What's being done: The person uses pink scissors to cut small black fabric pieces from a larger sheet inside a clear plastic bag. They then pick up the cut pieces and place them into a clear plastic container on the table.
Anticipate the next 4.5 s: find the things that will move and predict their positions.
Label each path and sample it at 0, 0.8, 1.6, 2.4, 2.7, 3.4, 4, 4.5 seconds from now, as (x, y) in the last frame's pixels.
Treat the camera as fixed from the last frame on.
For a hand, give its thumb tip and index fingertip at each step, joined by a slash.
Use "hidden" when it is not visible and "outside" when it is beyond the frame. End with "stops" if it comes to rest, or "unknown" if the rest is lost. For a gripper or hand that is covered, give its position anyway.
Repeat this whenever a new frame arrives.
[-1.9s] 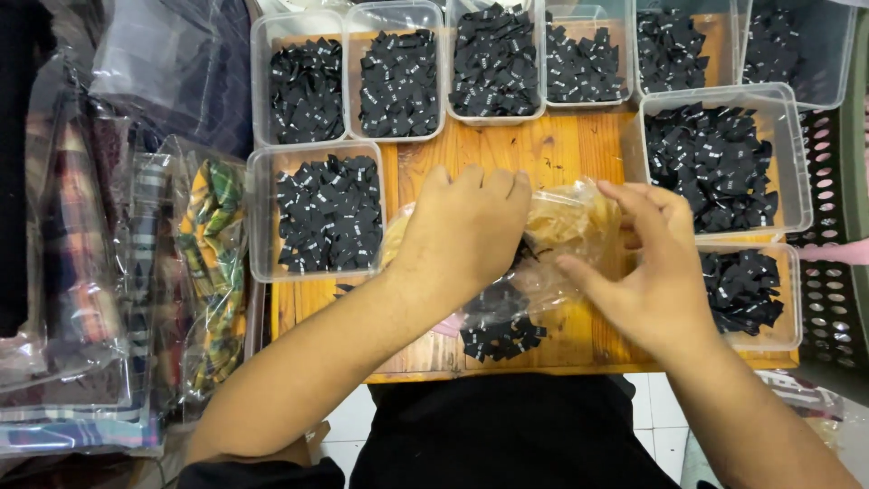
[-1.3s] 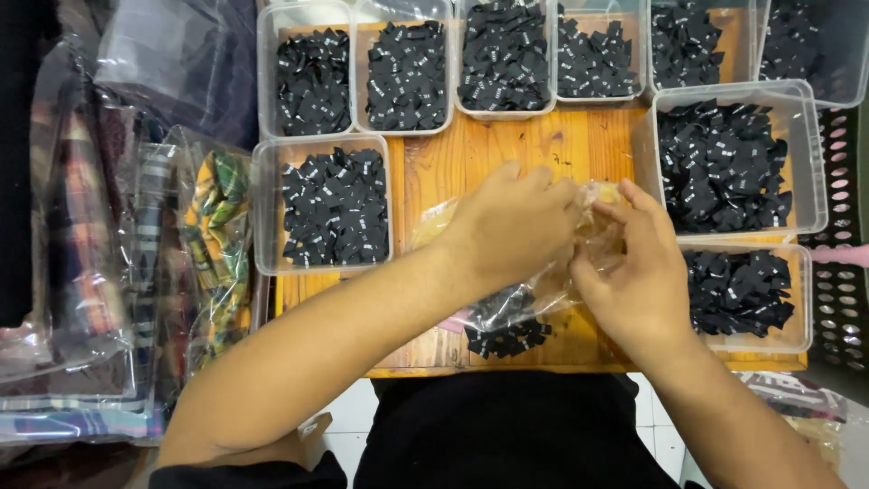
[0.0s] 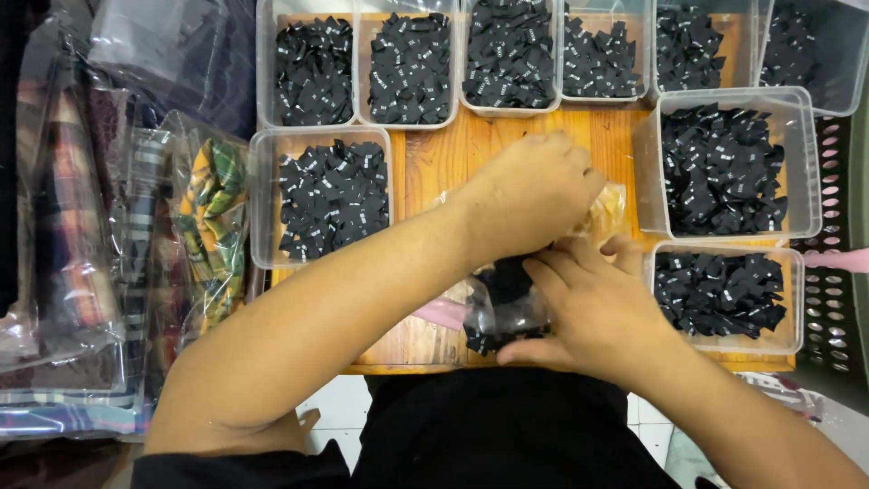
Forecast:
clear yellowish plastic bag with black scraps: (543, 251) (534, 231) (545, 223) (536, 215) (526, 214) (524, 213) (518, 203) (522, 197)
left hand: (578, 197)/(579, 194) (467, 234)/(472, 243) (466, 237)/(471, 238) (436, 238)/(476, 190) (441, 220)/(469, 187) (448, 215)/(479, 203) (423, 238)/(432, 209) (495, 262)/(441, 210)
right hand: (502, 361)/(532, 266) (503, 333)/(548, 290) (468, 360)/(464, 259) (474, 357)/(463, 249) (507, 311)/(508, 254) (550, 299)/(561, 231) (576, 211)/(576, 197) (540, 274)/(560, 158)

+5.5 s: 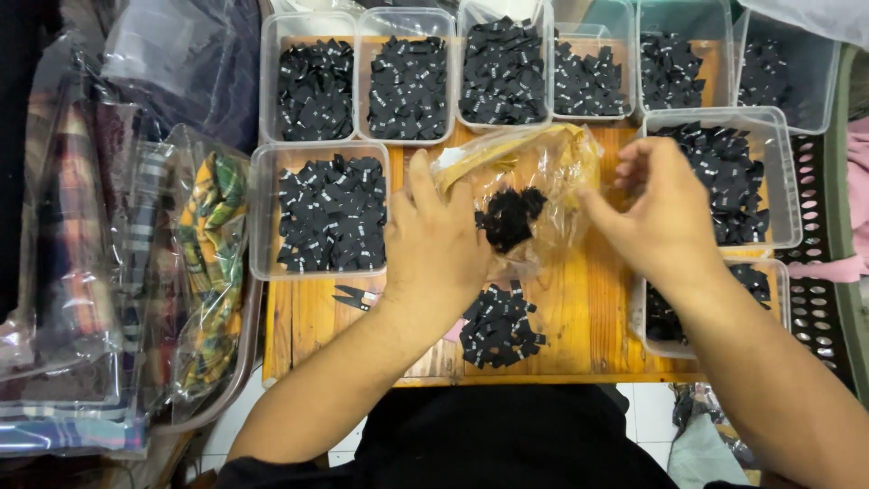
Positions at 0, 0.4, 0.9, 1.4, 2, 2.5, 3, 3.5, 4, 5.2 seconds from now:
clear yellowish plastic bag with black scraps: (519, 197) (529, 201) (526, 196) (514, 194) (492, 192) (517, 218) (513, 207) (515, 204) (519, 209) (539, 209)
left hand: (470, 235)/(458, 198) (463, 217)/(493, 173) (533, 230)/(532, 223) (535, 247)/(542, 231) (498, 232)/(498, 226) (477, 229)/(490, 201) (495, 268)/(459, 199) (463, 233)/(484, 193) (480, 243)/(495, 228) (469, 218)/(481, 200)
right hand: (582, 194)/(617, 168) (572, 197)/(605, 132) (593, 211)/(595, 151) (576, 214)/(586, 173) (549, 218)/(546, 205) (561, 219)/(567, 197) (535, 257)/(572, 179) (556, 266)/(548, 187) (560, 249)/(557, 185) (551, 286)/(564, 262)

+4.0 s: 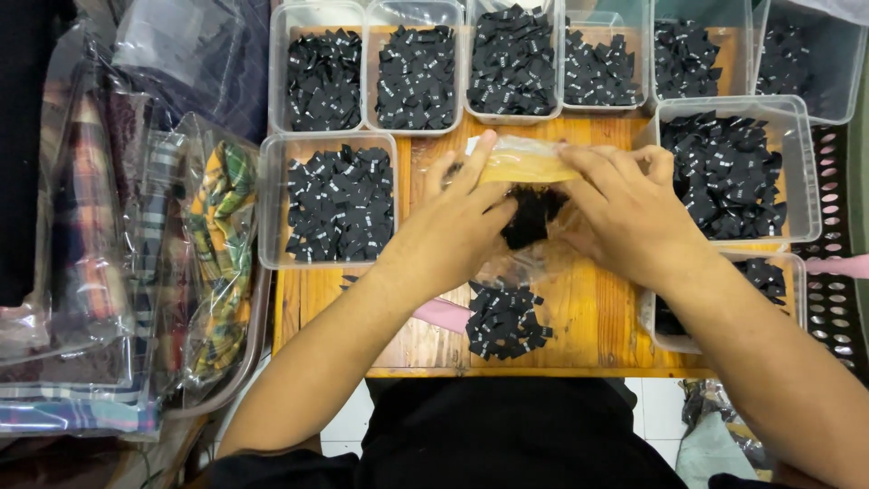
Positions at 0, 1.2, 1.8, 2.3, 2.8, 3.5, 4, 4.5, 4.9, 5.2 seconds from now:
clear yellowish plastic bag with black scraps: (525, 201) (546, 200) (543, 188) stops
thread snips with pink fabric-wrapped handle: (429, 311) (429, 311) (377, 313) (382, 307) (535, 280) (546, 273) (542, 283) stops
left hand: (485, 234)/(501, 219) (474, 208)/(486, 190) (395, 179)/(401, 184) (373, 179)/(383, 183) (541, 280)/(519, 258) (549, 265)/(533, 255) (534, 253)/(528, 262) (541, 262)/(539, 267) (540, 260)/(538, 270) (546, 284)/(538, 264)
right hand: (566, 241)/(564, 176) (557, 278)/(570, 253) (425, 332)/(418, 306) (417, 308)/(422, 299) (533, 272)/(528, 260) (550, 281)/(545, 263) (545, 283)/(530, 290) stops

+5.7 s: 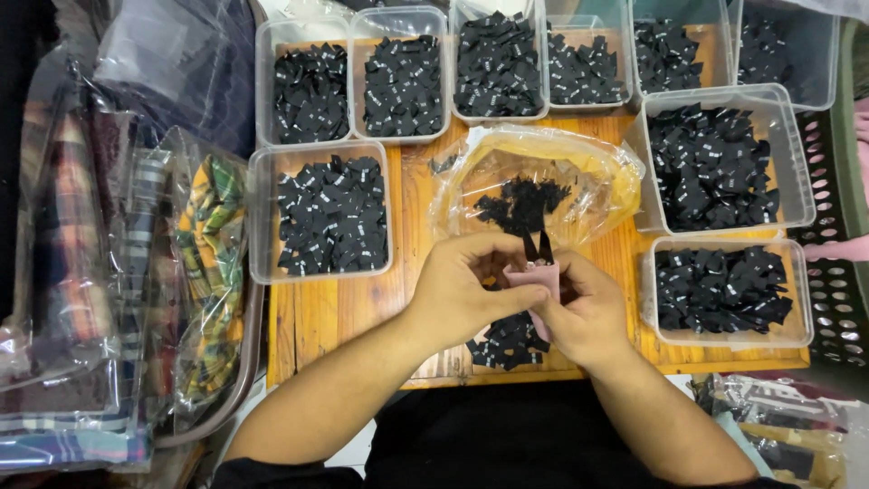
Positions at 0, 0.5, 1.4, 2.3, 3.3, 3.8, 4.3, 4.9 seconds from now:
thread snips with pink fabric-wrapped handle: (540, 281) (530, 278) (532, 278) (534, 285) (528, 291) (528, 308) (528, 287) (538, 285)
left hand: (547, 297)/(536, 259) (533, 267)/(528, 252) (525, 251)/(526, 240) (526, 263)/(513, 255) (541, 282)/(528, 266) (548, 296)/(541, 281) (544, 284)/(525, 260) (543, 280)/(533, 253)
right hand: (527, 285)/(537, 287) (542, 280)/(537, 259) (541, 285)/(539, 272) (574, 254)/(557, 254) (561, 266)/(552, 276) (561, 281)/(553, 269) (544, 288)/(554, 253) (564, 270)/(564, 256)

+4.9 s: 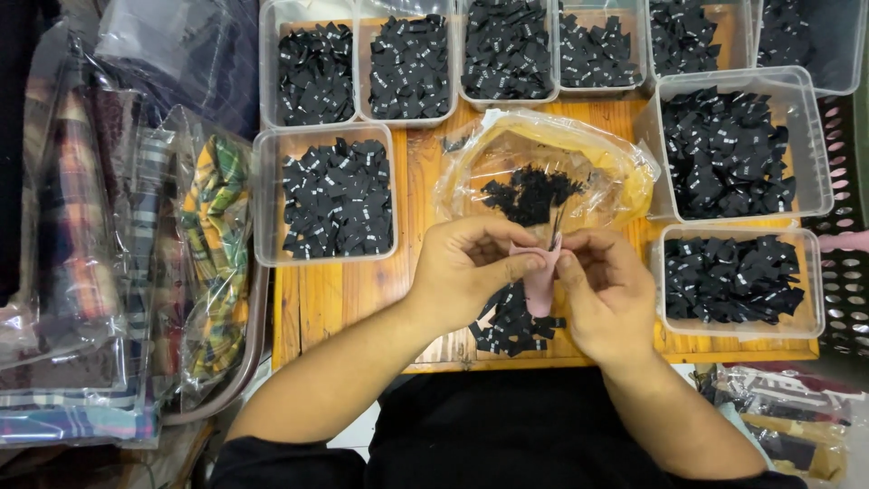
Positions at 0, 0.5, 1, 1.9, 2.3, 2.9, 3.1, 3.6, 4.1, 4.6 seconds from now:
clear yellowish plastic bag with black scraps: (546, 177) (546, 177) (546, 177) (531, 180) (522, 181) stops
thread snips with pink fabric-wrapped handle: (545, 268) (548, 268) (561, 259) (575, 259) (582, 258) (598, 271) (583, 277) (597, 281) (635, 276) (582, 235)
left hand: (550, 262)/(540, 235) (547, 264)/(541, 236) (565, 274)/(551, 255) (454, 223)/(446, 179) (439, 226)/(430, 167) (489, 273)/(490, 265) (490, 294)/(498, 286) (498, 281)/(493, 288) (526, 282)/(537, 282) (517, 222)/(519, 210)
right hand: (571, 254)/(571, 240) (556, 271)/(552, 244) (548, 273)/(541, 221) (553, 260)/(555, 242) (573, 261)/(569, 246) (610, 269)/(569, 266) (584, 273)/(553, 271) (612, 273)/(565, 273) (652, 260)/(603, 262) (589, 232)/(549, 234)

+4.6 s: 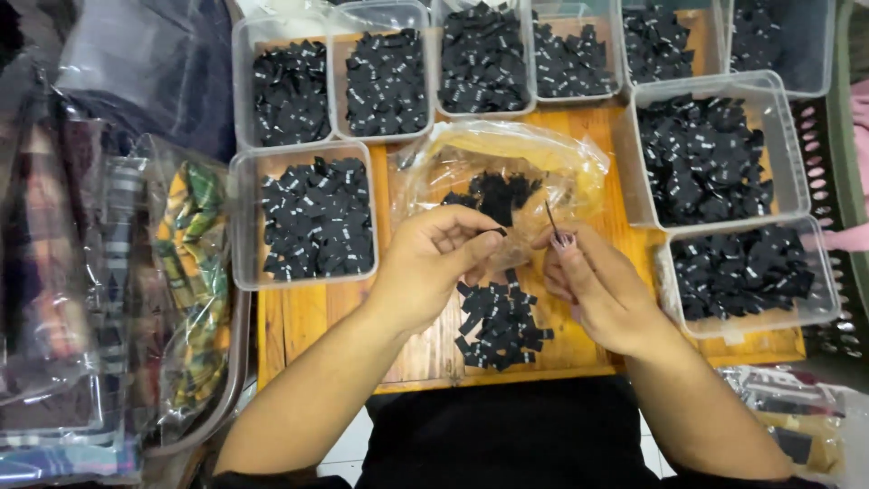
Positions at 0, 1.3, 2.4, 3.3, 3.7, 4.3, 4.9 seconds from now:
thread snips with pink fabric-wrapped handle: (563, 250) (526, 260) (520, 255) (522, 255) (521, 253) (543, 248) (537, 247)
small black fabric label: (498, 232) (499, 235) (496, 227) (500, 232) (501, 232) (486, 221) (484, 221)
left hand: (498, 239)/(500, 227) (497, 240)/(498, 234) (493, 233)/(496, 231) (498, 240)/(498, 236) (497, 239)/(498, 236) (473, 229)/(490, 216) (484, 232)/(483, 217)
right hand: (570, 247)/(532, 248) (521, 271)/(512, 279) (518, 261)/(512, 279) (521, 260)/(519, 285) (520, 259)/(520, 282) (550, 241)/(530, 275) (541, 251)/(516, 268)

